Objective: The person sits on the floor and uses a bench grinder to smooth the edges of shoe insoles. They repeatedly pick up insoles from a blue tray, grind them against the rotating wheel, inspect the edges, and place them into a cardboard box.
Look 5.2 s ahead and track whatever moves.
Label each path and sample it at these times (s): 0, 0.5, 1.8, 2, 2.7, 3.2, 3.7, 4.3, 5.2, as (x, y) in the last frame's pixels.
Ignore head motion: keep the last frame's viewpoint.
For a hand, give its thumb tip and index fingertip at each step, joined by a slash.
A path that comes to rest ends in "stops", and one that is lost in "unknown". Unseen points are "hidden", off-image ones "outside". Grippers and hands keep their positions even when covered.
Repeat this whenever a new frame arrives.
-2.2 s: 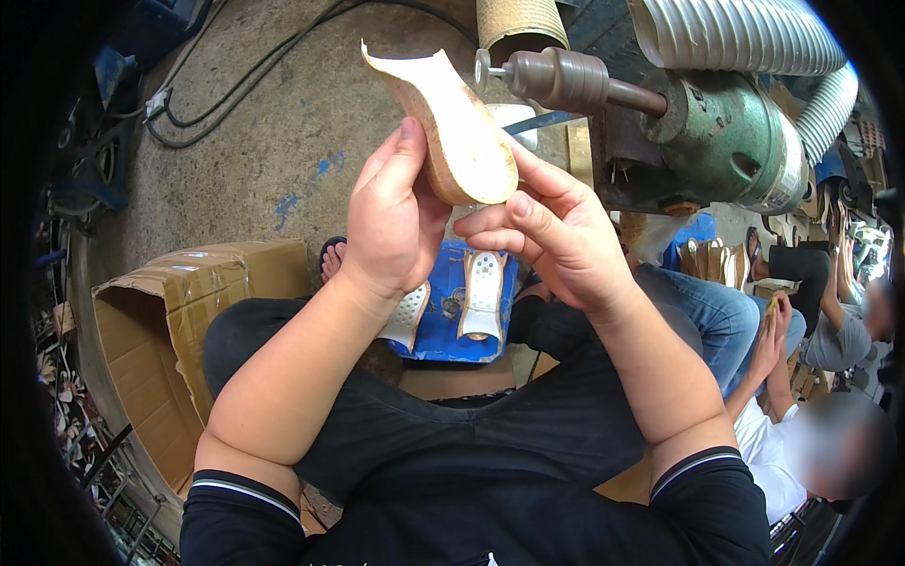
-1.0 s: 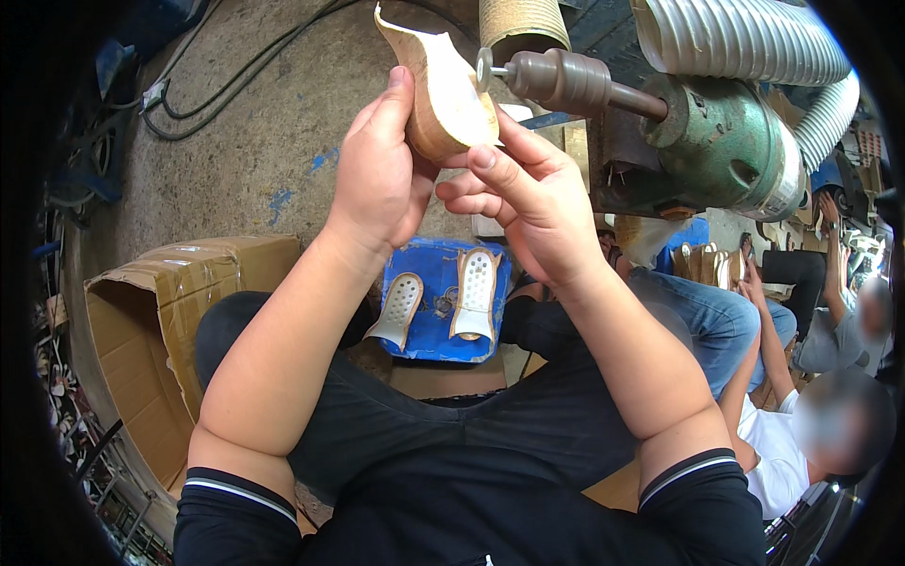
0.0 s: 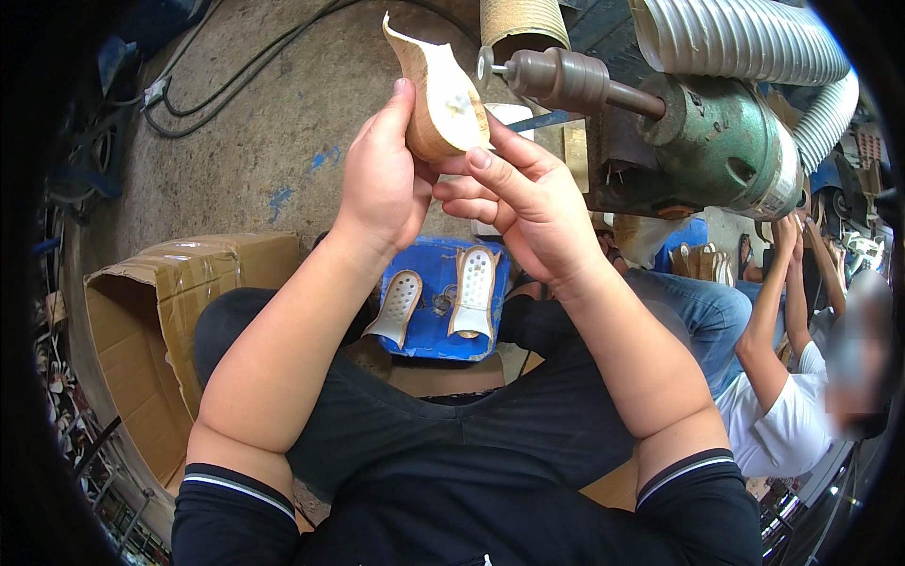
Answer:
white and tan heeled shoe sole: (441, 96) (446, 79) (431, 55) (429, 54) (422, 60) (420, 72) (415, 65) (406, 57) (385, 56)
left hand: (397, 88)/(453, 87) (400, 65)/(457, 70) (388, 44)/(441, 42) (387, 41)/(438, 38) (396, 54)/(442, 54) (416, 77)/(445, 70) (415, 72)/(439, 62) (410, 65)/(432, 52) (425, 84)/(412, 57)
right hand: (474, 153)/(455, 118) (481, 134)/(463, 97) (484, 105)/(456, 85) (484, 100)/(453, 84) (486, 107)/(455, 95) (493, 119)/(466, 105) (486, 121)/(467, 101) (480, 108)/(462, 92) (482, 101)/(457, 86)

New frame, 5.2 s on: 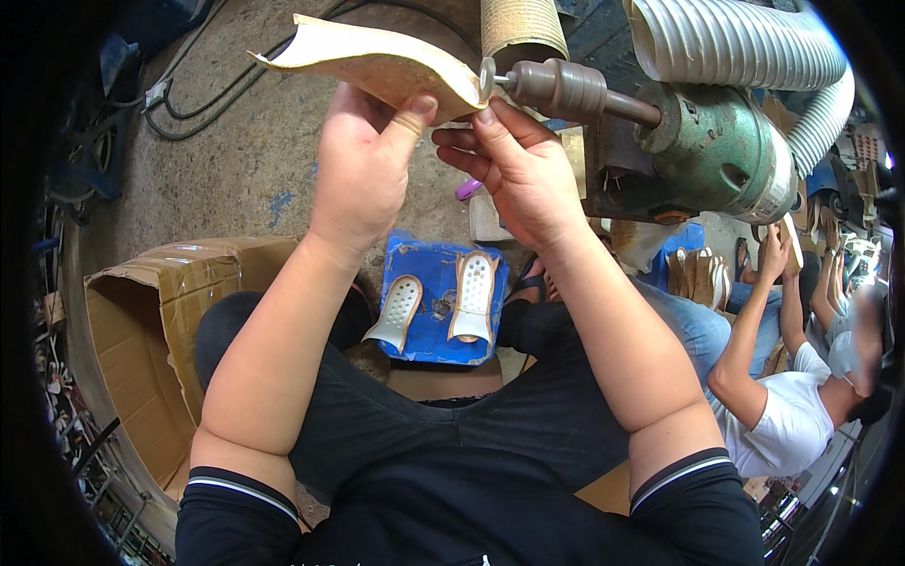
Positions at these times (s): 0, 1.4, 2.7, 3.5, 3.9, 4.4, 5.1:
white and tan heeled shoe sole: (389, 65) (414, 136) (460, 218) (464, 213) (452, 185) (468, 182) (464, 162)
left hand: (428, 94)/(416, 66) (466, 126)/(449, 82) (455, 154)/(466, 142) (436, 148)/(472, 121) (406, 107)/(450, 92) (414, 112)/(460, 109) (408, 92)/(454, 91)
right hand: (483, 110)/(459, 94) (474, 103)/(453, 91) (482, 194)/(472, 153) (484, 194)/(487, 151) (474, 227)/(464, 157) (497, 221)/(474, 148) (492, 200)/(466, 133)

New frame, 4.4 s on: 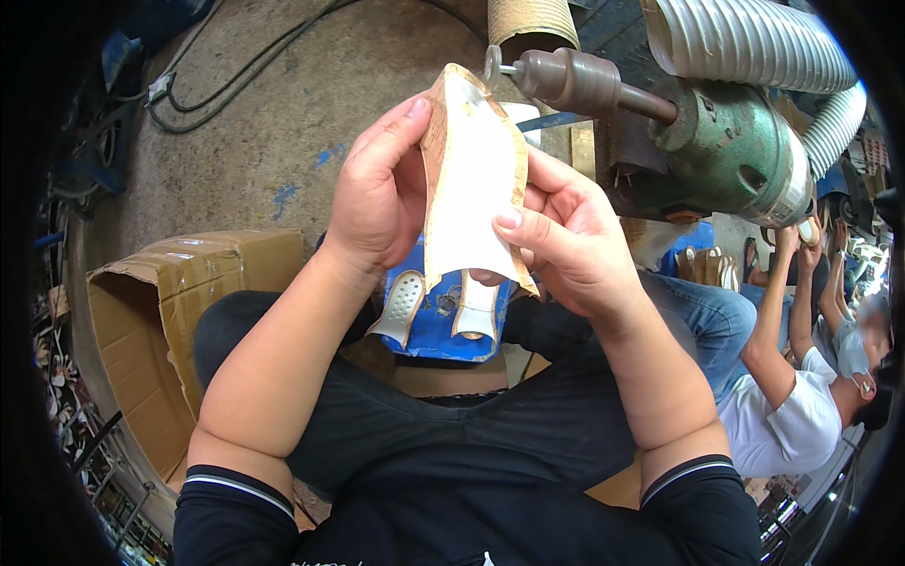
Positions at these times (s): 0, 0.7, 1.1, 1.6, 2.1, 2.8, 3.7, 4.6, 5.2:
white and tan heeled shoe sole: (474, 177) (469, 156) (464, 141) (453, 119) (454, 142) (445, 117) (457, 68) (455, 87) (449, 67)
left hand: (417, 103)/(466, 100) (410, 81)/(459, 81) (414, 71)/(458, 72) (417, 57)/(450, 67) (413, 87)/(461, 90) (403, 60)/(456, 67) (419, 31)/(447, 23) (408, 62)/(438, 52) (403, 42)/(443, 37)
right hand: (503, 219)/(480, 141) (499, 197)/(472, 126) (491, 178)/(467, 112) (465, 148)/(448, 125) (475, 188)/(455, 145) (461, 167)/(447, 121) (485, 124)/(471, 104) (515, 147)/(492, 116) (507, 119)/(486, 94)

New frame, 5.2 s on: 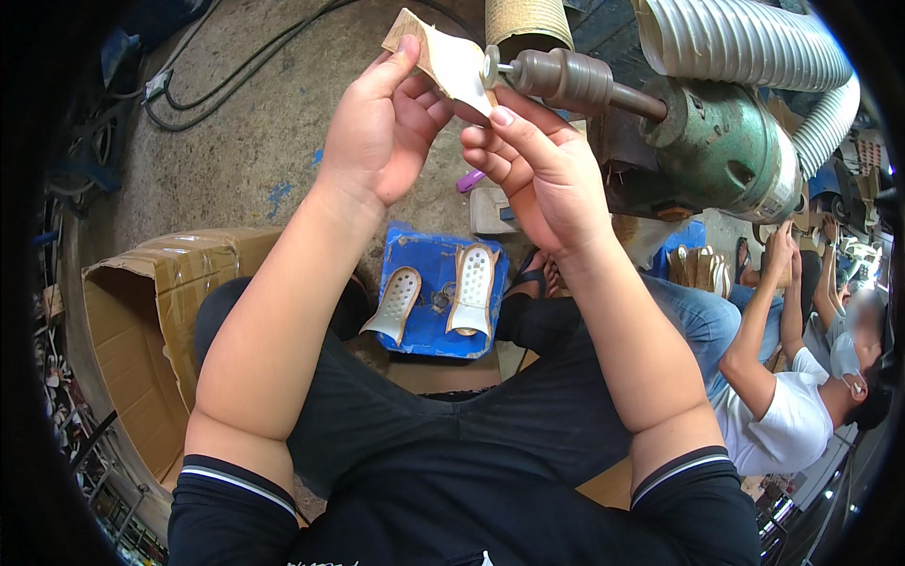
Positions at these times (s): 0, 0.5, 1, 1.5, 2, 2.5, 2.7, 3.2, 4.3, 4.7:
white and tan heeled shoe sole: (447, 67) (450, 84) (454, 79) (452, 67) (422, 99) (447, 74) (454, 62) (456, 52) (454, 36) (452, 33)
left hand: (403, 41)/(441, 38) (405, 52)/(446, 56) (402, 46)/(444, 47) (403, 33)/(441, 36) (384, 58)/(432, 53) (403, 28)/(449, 26) (408, 15)/(452, 15) outside/(449, 5) outside outside
right hand: (503, 116)/(483, 93) (504, 141)/(484, 111) (509, 137)/(490, 96) (504, 118)/(481, 81) (491, 145)/(459, 121) (513, 137)/(476, 117) (524, 126)/(481, 103) (527, 122)/(480, 94) (517, 106)/(495, 78) (513, 101)/(497, 77)

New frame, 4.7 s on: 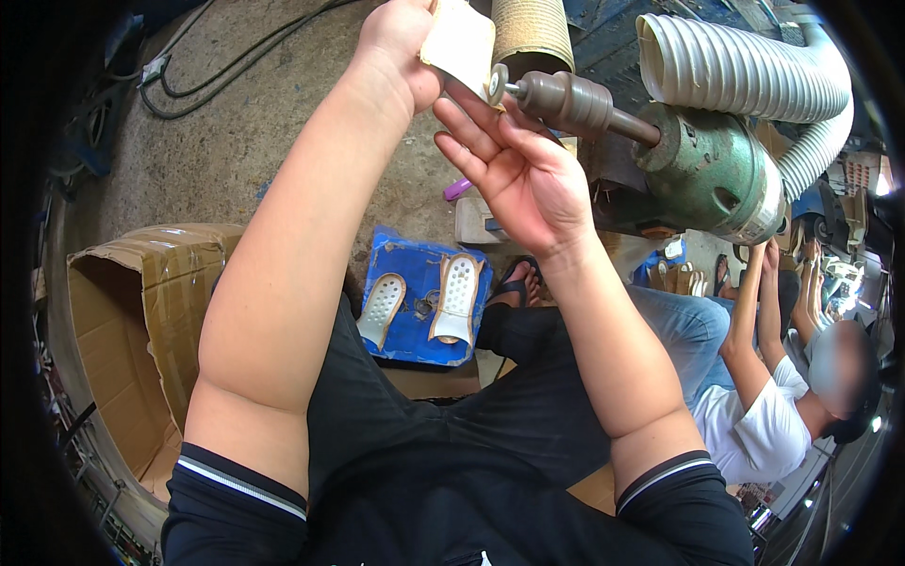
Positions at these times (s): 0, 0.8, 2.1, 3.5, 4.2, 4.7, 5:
white and tan heeled shoe sole: (460, 45) (448, 69) (460, 265) (478, 303) (358, 314) (333, 294) (345, 294)
white perforated shoe sole with tan edge: (380, 310) (380, 310) (380, 310) (380, 310) (380, 310) (376, 355) (451, 338)
left hand: outside (416, 22)/(446, 28) (428, 188)/(517, 192) (443, 226)/(523, 229) (325, 245)/(361, 248) (336, 244)/(335, 240) (304, 230)/(346, 229)
right hand: (514, 118)/(501, 93) (497, 135)/(467, 112) (499, 339)/(512, 325) (501, 271)/(513, 261) (464, 281)/(479, 266) (389, 300)/(375, 277) (441, 285)/(480, 254)

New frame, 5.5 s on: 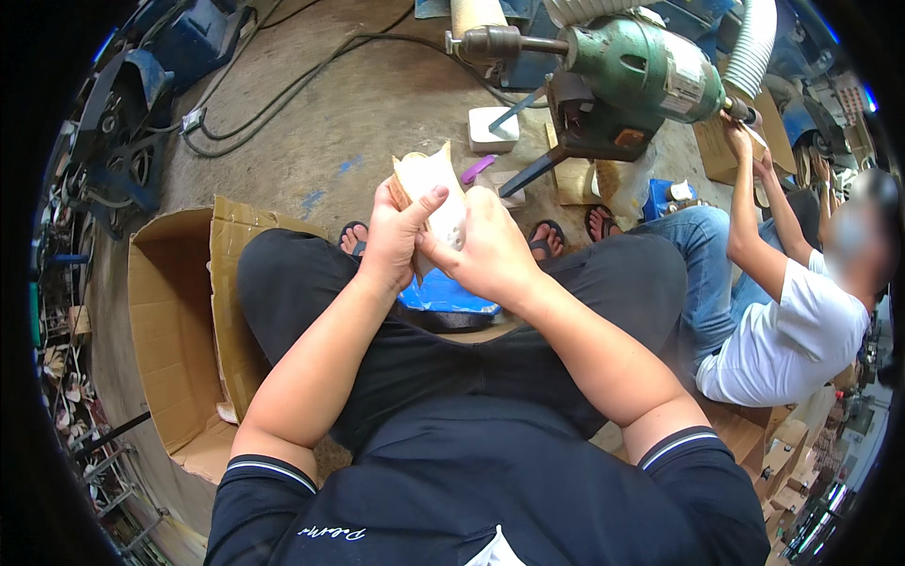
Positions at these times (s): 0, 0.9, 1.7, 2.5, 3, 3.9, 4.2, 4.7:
white and tan heeled shoe sole: (410, 212) (423, 214) (422, 215) (419, 225) (457, 221) (463, 219) (474, 257) (375, 239)
white perforated shoe sole with tan edge: (436, 198) (367, 210) (365, 212) (390, 215) (434, 267) (465, 265) (496, 296) (413, 302)
thin rubber band: hidden hidden hidden hidden hidden (501, 227) (480, 213) (437, 277)
left hand: (436, 184)/(425, 170) (389, 184)/(410, 183) (389, 179)/(406, 180) (391, 186)/(403, 188) (446, 195)/(463, 206) (458, 254)/(451, 182) (452, 279)/(471, 212) (386, 287)/(359, 217)
right hand: (419, 241)/(466, 210) (440, 243)/(446, 235) (458, 249)/(457, 246) (451, 245)/(456, 239) (467, 229)/(481, 226) (521, 182)/(500, 202) (523, 194)/(487, 192) (474, 250)/(459, 252)

